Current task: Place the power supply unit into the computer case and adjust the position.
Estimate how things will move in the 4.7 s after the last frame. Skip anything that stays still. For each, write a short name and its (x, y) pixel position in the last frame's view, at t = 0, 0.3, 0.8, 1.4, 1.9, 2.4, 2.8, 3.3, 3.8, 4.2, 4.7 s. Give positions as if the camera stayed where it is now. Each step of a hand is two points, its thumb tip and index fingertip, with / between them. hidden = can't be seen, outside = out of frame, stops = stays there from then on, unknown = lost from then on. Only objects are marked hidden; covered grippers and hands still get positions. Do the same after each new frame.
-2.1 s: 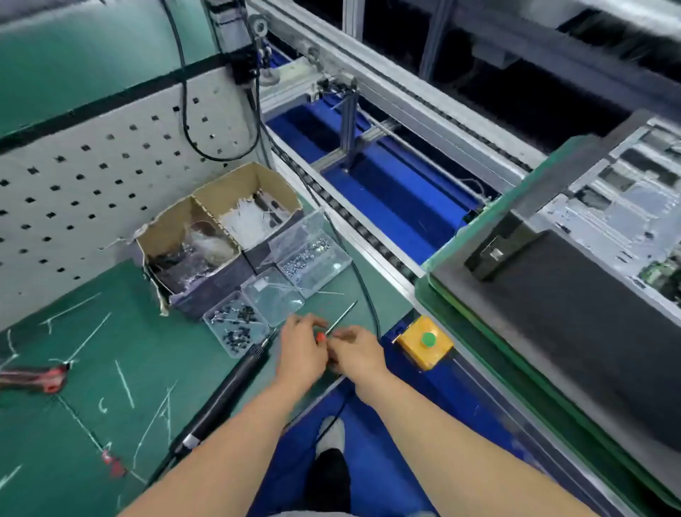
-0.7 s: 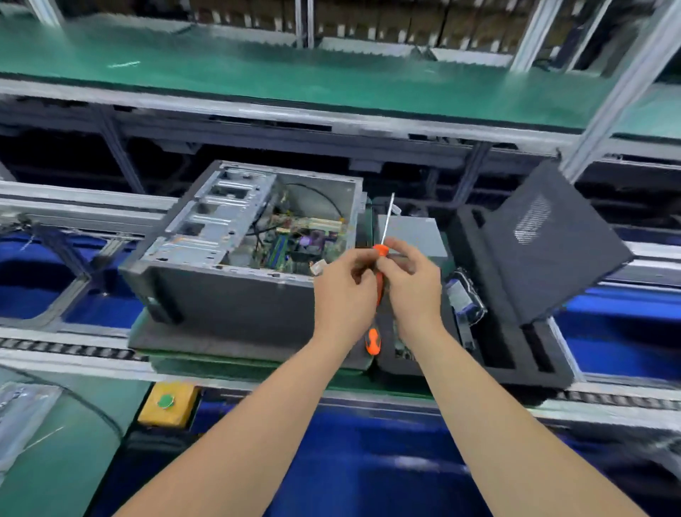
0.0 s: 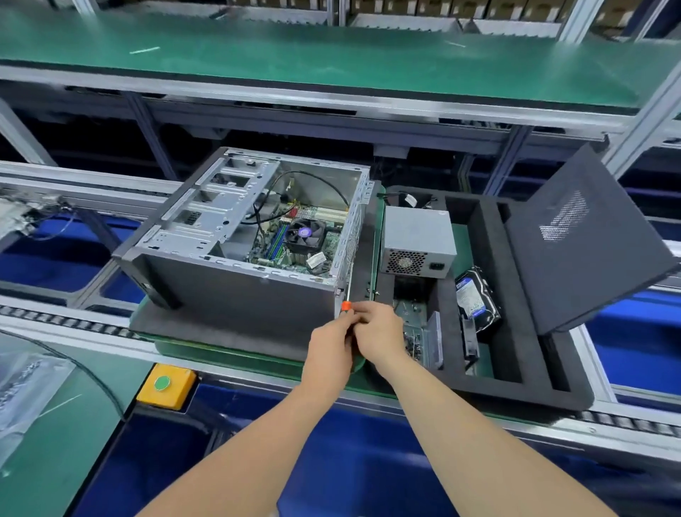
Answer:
small orange-handled screwdriver: hidden (369, 317) (382, 289) (491, 280) (489, 265) (486, 263) (488, 271) stops
open metal computer case: (253, 243) (253, 243) (253, 243) (253, 243) (253, 243) (253, 243) (253, 243) (253, 243) (261, 239) (250, 224) (240, 221)
left hand: (350, 334)/(366, 319) (348, 334)/(366, 319) (369, 295)/(379, 275) (455, 281)/(473, 279) (451, 267)/(463, 265) (450, 271)/(464, 269) (405, 207)/(421, 198) (271, 208)/(284, 201) (235, 226)/(230, 183) (230, 207)/(239, 169) (338, 211)/(326, 214)
right hand: (361, 322)/(348, 306) (367, 318)/(374, 312) (371, 297)/(376, 300) (498, 280)/(497, 293) (498, 265)/(497, 262) (491, 260)/(490, 258) (434, 179)/(425, 178) (324, 193)/(315, 192) (344, 213)/(332, 198) (323, 207)/(325, 197) (354, 292)/(363, 298)

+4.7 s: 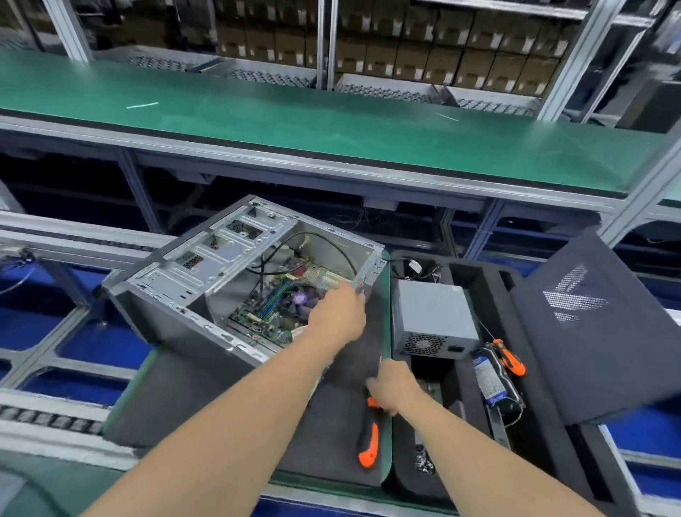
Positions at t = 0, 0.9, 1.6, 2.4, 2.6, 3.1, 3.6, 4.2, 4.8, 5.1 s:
large orange and black screwdriver: (371, 408) (357, 280) (357, 315) (357, 380) (359, 399) stops
open metal computer case: (245, 298) (268, 318) (266, 300) stops
grey power supply unit: (434, 319) (434, 319) (434, 319) (434, 319) (434, 319) (434, 316) (456, 284) (399, 227) (226, 240) (199, 261)
left hand: (359, 295)/(342, 296) (191, 329)/(166, 317) (188, 277)/(186, 253) (315, 292)/(330, 287) (370, 294)/(391, 289) (421, 308)/(409, 301) (453, 274)/(432, 260) (410, 211)/(394, 170) (233, 200)/(220, 174) (213, 235)/(202, 203)
right hand: (372, 381)/(381, 387) (356, 287)/(361, 285) (348, 304)/(360, 301) (370, 367)/(372, 354) (434, 339)/(434, 335) (458, 308)/(461, 311) (473, 285)/(464, 293) (436, 216)/(433, 216) (308, 203)/(304, 207) (241, 215)/(236, 217)

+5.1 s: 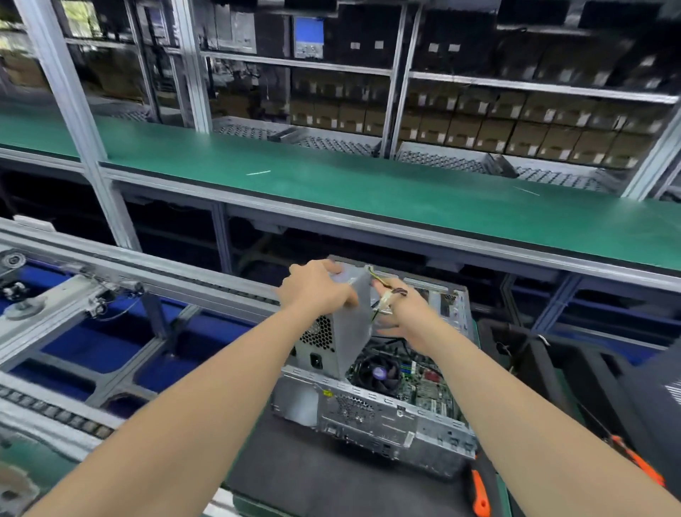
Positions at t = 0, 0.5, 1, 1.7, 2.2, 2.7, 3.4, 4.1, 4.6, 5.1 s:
grey power supply unit: (337, 322) (330, 340) (328, 344) (332, 348) (334, 342) (332, 344) (326, 345) (324, 343) (316, 341) (321, 338)
left hand: (358, 301)/(343, 269) (353, 302)/(340, 289) (354, 333)/(333, 305) (361, 335)/(335, 313) (356, 341)/(337, 314) (353, 325)/(332, 316) (355, 340)/(347, 305) (343, 321)/(340, 303) (314, 321)/(313, 332) (314, 320)/(309, 328)
right hand: (376, 283)/(369, 284) (344, 302)/(356, 297) (341, 320)/(349, 305) (344, 323)/(346, 309) (363, 314)/(356, 319) (390, 331)/(388, 334) (346, 380)/(353, 378) (339, 339)/(352, 310) (311, 364)/(327, 302) (312, 360)/(330, 299)

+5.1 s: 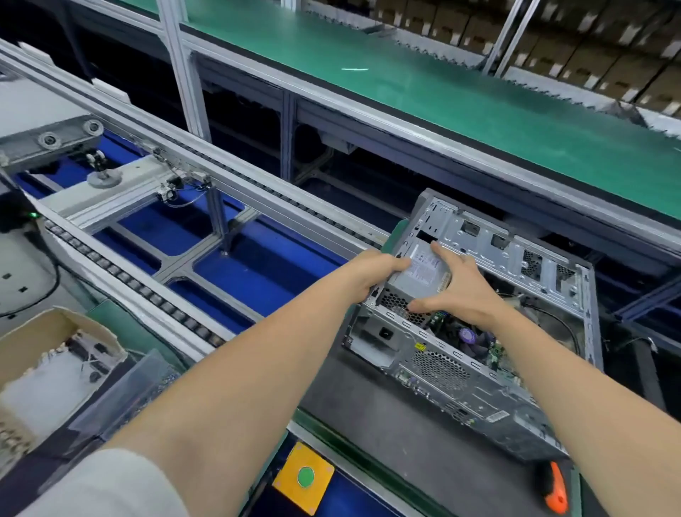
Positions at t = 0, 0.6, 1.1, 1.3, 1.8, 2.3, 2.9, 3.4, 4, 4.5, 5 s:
grey power supply unit: (413, 284) (418, 282) (415, 285) (414, 285) (410, 283) (413, 285) (402, 291) (403, 287) (403, 286) (404, 287) (408, 301)
left hand: (413, 262)/(399, 268) (413, 261)/(400, 264) (409, 261)/(396, 263) (405, 269)/(398, 269) (408, 265)/(393, 262) (405, 264)/(397, 260) (397, 267)/(391, 258) (396, 261)/(400, 267) (396, 255)/(402, 261) (393, 255)/(393, 243) (441, 295)/(441, 262)
right hand: (407, 307)/(431, 242) (411, 306)/(433, 242) (406, 309)/(430, 243) (407, 315)/(428, 245) (404, 313)/(428, 244) (483, 205)/(492, 229) (425, 237)/(444, 249) (417, 248)/(429, 272) (423, 244)/(408, 275) (429, 244)/(411, 269) (432, 302)/(452, 306)

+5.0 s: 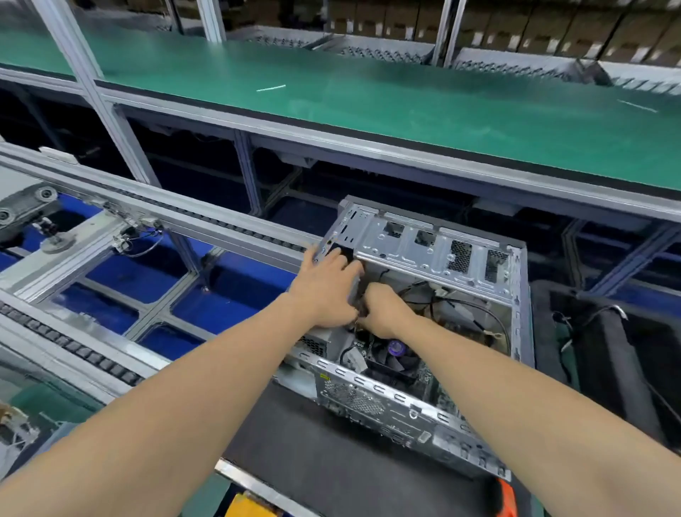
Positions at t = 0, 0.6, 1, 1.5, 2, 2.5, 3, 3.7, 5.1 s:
grey power supply unit: (330, 320) (322, 319) (320, 312) (318, 314) (322, 316) (320, 320) (324, 316) (333, 309) (317, 332)
left hand: (358, 308)/(358, 271) (360, 279)/(350, 279) (334, 278)/(341, 251) (324, 284)/(314, 278) (316, 266)/(311, 285) (323, 277)/(309, 287) (327, 273)/(308, 287) (325, 280)/(308, 278) (325, 290)/(302, 281)
right hand: (362, 315)/(377, 317) (394, 289)/(397, 301) (347, 295)/(341, 294) (328, 271)/(329, 284) (338, 269)/(334, 297) (321, 276)/(330, 289) (329, 268)/(335, 293) (348, 271)/(339, 279) (312, 279)/(319, 306)

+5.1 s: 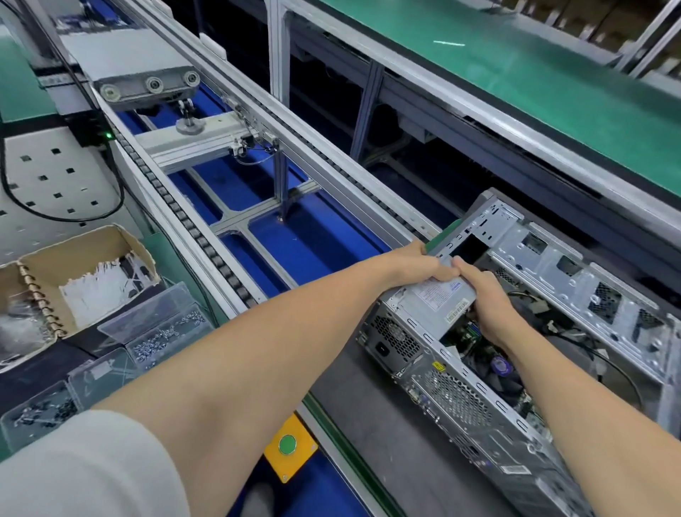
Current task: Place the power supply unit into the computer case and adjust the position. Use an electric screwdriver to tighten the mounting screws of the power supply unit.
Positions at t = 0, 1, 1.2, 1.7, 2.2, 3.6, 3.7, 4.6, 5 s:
left hand: (460, 273)/(424, 254) (457, 257)/(427, 265) (456, 242)/(428, 262) (454, 259)/(424, 263) (465, 251)/(428, 263) (462, 254)/(449, 269) (464, 253)/(448, 270) (534, 295)/(536, 292) outside
right hand: (453, 257)/(433, 285) (453, 260)/(430, 277) (450, 262)/(429, 273) (441, 286)/(436, 291) (441, 287)/(432, 295) (449, 266)/(434, 291) (453, 264)/(440, 296) (526, 349)/(512, 328) outside

